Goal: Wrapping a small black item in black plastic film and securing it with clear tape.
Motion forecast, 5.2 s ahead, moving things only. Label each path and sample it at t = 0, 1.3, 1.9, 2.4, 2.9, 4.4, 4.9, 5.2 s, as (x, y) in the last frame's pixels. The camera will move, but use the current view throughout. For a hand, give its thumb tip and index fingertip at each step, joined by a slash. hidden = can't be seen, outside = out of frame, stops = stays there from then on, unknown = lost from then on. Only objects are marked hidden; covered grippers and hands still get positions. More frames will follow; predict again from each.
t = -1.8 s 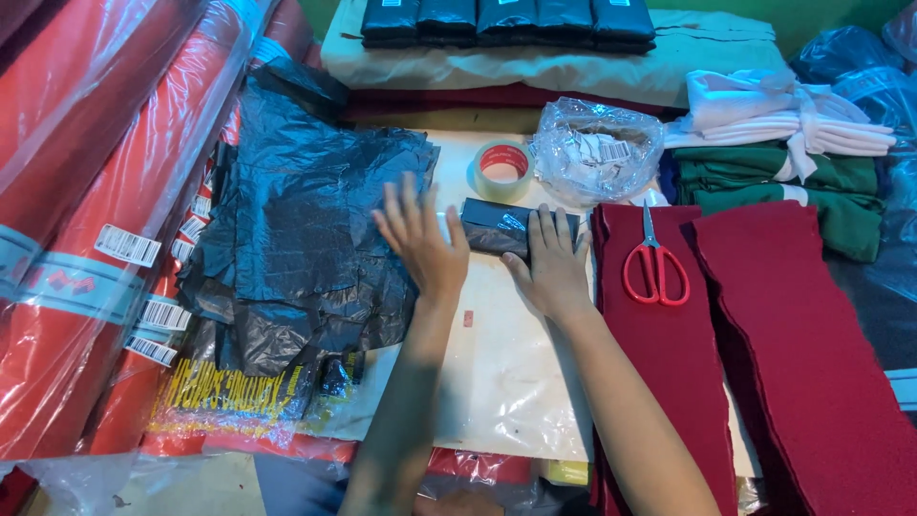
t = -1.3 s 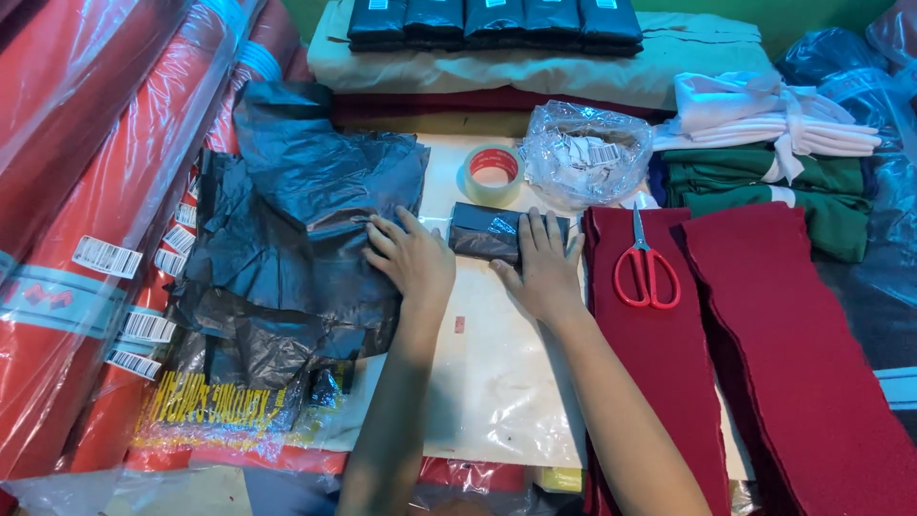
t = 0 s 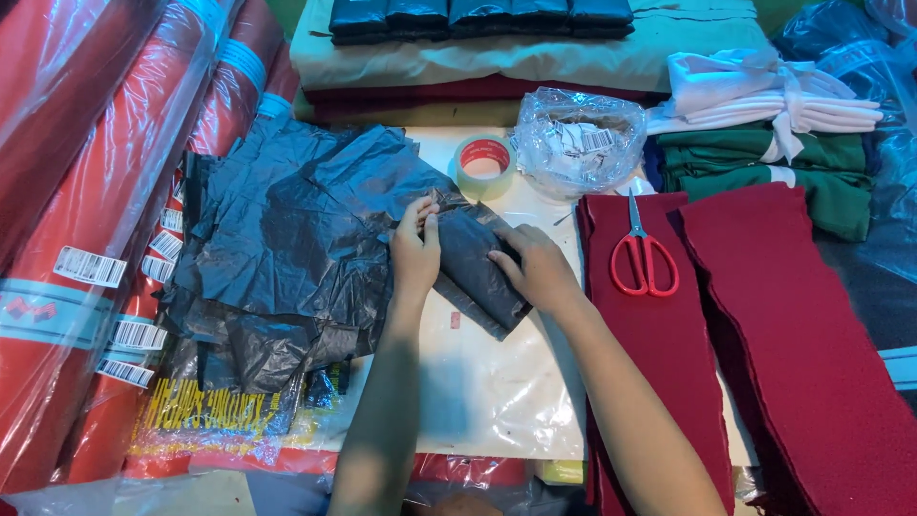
black plastic wrapping film: (430, 229) (430, 229) (431, 228) (428, 228) (434, 230) (434, 238) (485, 284) (476, 286)
left hand: (427, 214)/(430, 196) (477, 230)/(490, 224) (472, 239)/(488, 247) (473, 244)/(497, 237) (475, 241)/(498, 250) (486, 253)/(499, 248) (441, 227)/(446, 219) (422, 216)/(425, 211)
right hand: (490, 248)/(495, 232) (512, 236)/(514, 225) (521, 244)/(523, 241) (500, 261)/(503, 258) (508, 259)/(508, 255) (505, 268)/(490, 261) (504, 248)/(499, 271) (491, 258)/(500, 244)

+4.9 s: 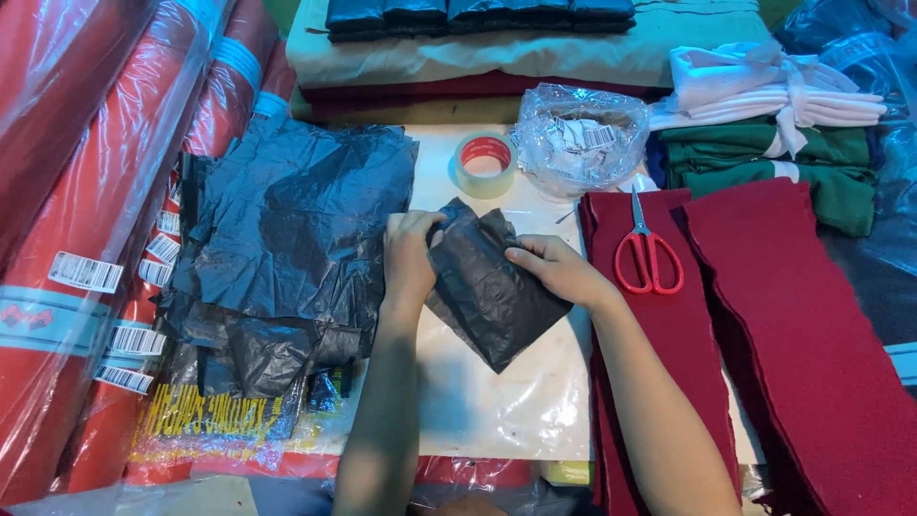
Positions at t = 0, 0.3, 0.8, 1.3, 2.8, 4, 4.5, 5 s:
left hand: (441, 226)/(446, 218) (422, 215)/(425, 210) (432, 234)/(429, 217) (465, 235)/(459, 237) (436, 224)/(425, 204) (446, 222)/(438, 207) (451, 221)/(443, 206) (474, 233)/(470, 215)
right hand: (506, 246)/(501, 270) (492, 257)/(501, 243) (455, 278)/(455, 258) (467, 258)/(465, 240) (453, 276)/(452, 248) (452, 278)/(457, 268) (446, 283)/(464, 268) (487, 271)/(473, 246)

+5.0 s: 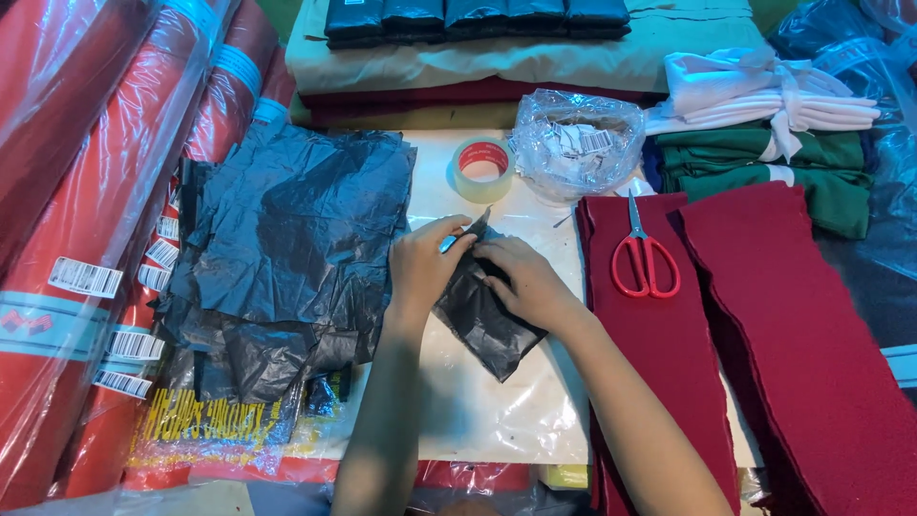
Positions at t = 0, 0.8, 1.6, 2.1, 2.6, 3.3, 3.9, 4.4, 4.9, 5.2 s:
black plastic wrapping film: (486, 298) (482, 292) (482, 284) (480, 285) (489, 285) (512, 269) stops
left hand: (472, 236)/(468, 219) (451, 264)/(457, 245) (479, 253)/(481, 239) (458, 253)/(464, 239) (453, 246)/(460, 242) (485, 233)/(493, 233) (472, 233)/(480, 230) (465, 232)/(476, 231) (452, 225)/(460, 227) (452, 230)/(461, 233)
right hand: (485, 274)/(471, 249) (487, 262)/(508, 247) (490, 256)/(519, 254) (486, 255)/(512, 244) (452, 290)/(475, 258) (481, 265)/(498, 243) (541, 233)/(533, 228) (545, 231)/(535, 225) (553, 232)/(540, 229) (555, 230)/(544, 227)

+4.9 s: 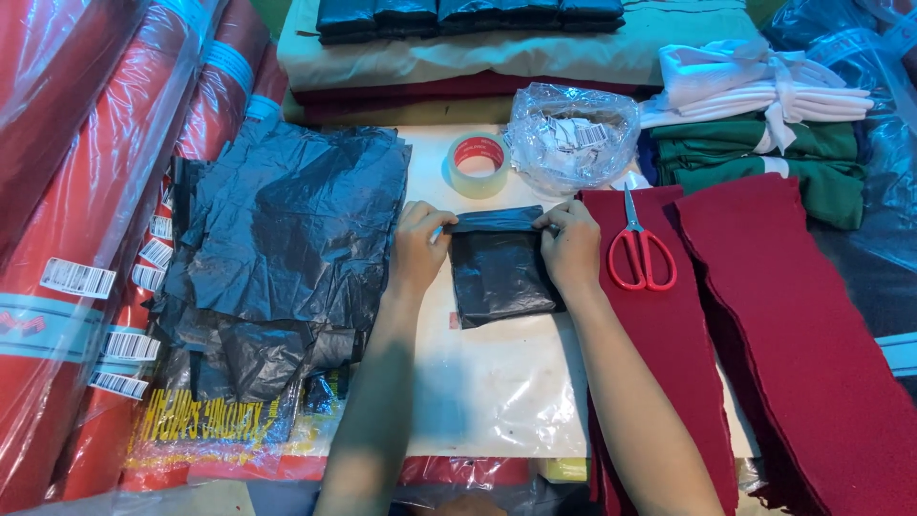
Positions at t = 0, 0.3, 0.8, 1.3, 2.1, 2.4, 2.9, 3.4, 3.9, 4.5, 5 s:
black plastic wrapping film: (502, 265) (503, 268) (507, 269) (502, 271) (513, 284) (517, 287) (519, 297) (494, 250) (494, 263) (495, 271) (492, 244)
left hand: (447, 221)/(456, 223) (447, 226)/(457, 229) (507, 259)/(506, 248) (507, 258)/(506, 255) (507, 271)/(513, 256) (509, 276)/(510, 265) (514, 301)/(515, 286) (495, 241)/(496, 233) (494, 255)/(500, 240) (499, 269)/(506, 247) (497, 260)/(506, 228)
right hand: (549, 227)/(536, 224) (551, 224)/(540, 221) (550, 228)/(538, 227) (517, 255)/(510, 242) (519, 270)/(514, 253) (519, 278)/(516, 264) (524, 287)/(518, 278) (511, 243)/(507, 237) (513, 255)/(509, 249) (510, 323)/(509, 250) (513, 295)/(512, 225)

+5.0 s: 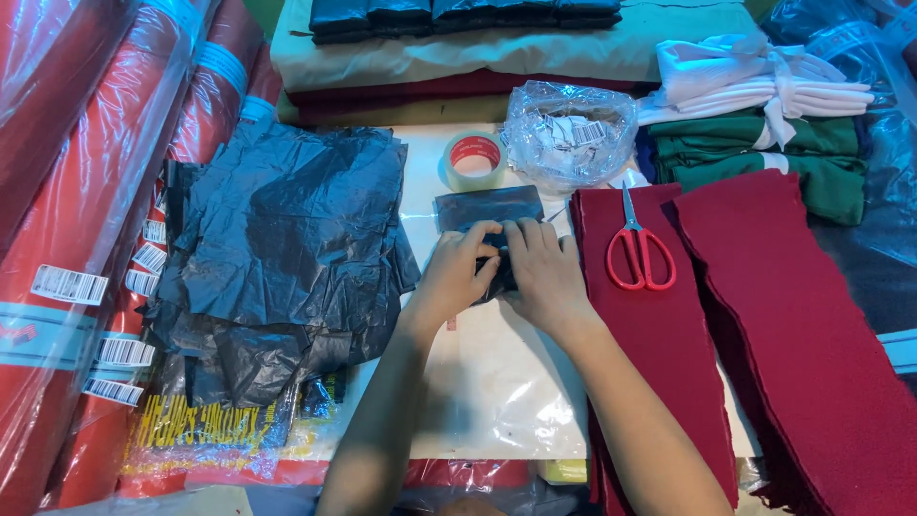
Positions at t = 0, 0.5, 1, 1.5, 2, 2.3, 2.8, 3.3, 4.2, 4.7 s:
black plastic wrapping film: (490, 244) (491, 247) (494, 250) (498, 254) (480, 256) (476, 254) (485, 257) (492, 261) (492, 271) (496, 273)
left hand: (496, 260)/(505, 228) (489, 236)/(499, 224) (482, 218)/(485, 222) (490, 221)/(492, 228) (417, 189)/(409, 174) (432, 197)/(414, 171) (435, 195)/(445, 183) (444, 196)/(459, 192) (442, 201)/(450, 198) (465, 207)/(472, 201)
right hand: (513, 295)/(510, 224) (506, 299)/(500, 230) (504, 301)/(490, 238) (508, 300)/(493, 247) (467, 302)/(478, 260) (462, 281)/(462, 246) (464, 280)/(456, 249) (457, 274)/(454, 241) (463, 261)/(466, 239) (466, 255)/(467, 234)

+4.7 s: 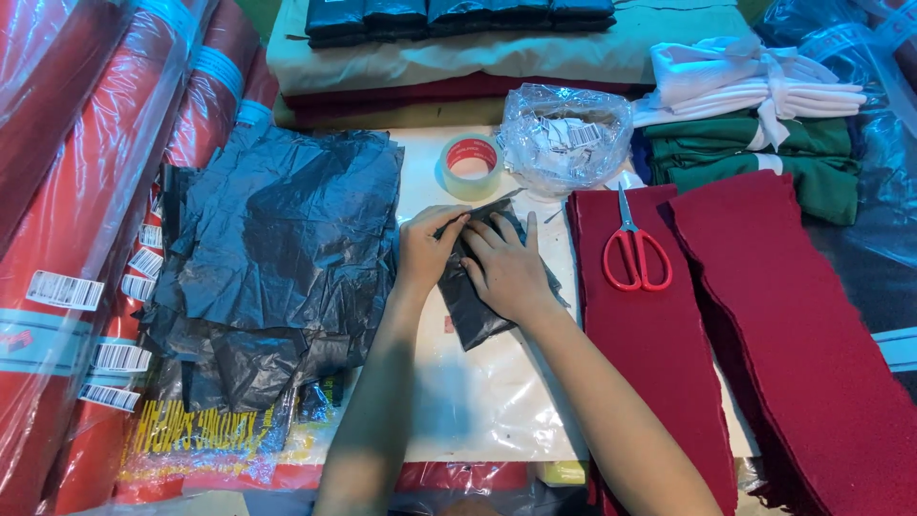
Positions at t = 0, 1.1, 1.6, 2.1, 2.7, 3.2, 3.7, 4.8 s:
left hand: (461, 209)/(468, 203) (462, 222)/(472, 251) (444, 237)/(443, 224) (440, 246)/(449, 247) (442, 255)/(443, 252) (479, 269)/(483, 253) (483, 275)/(492, 243) (486, 260)/(489, 233)
right hand: (463, 257)/(464, 236) (480, 279)/(473, 258) (489, 277)/(476, 258) (487, 273)/(482, 258) (482, 271)/(476, 254) (487, 277)/(487, 264) (493, 277)/(494, 265) (490, 216)/(468, 175)

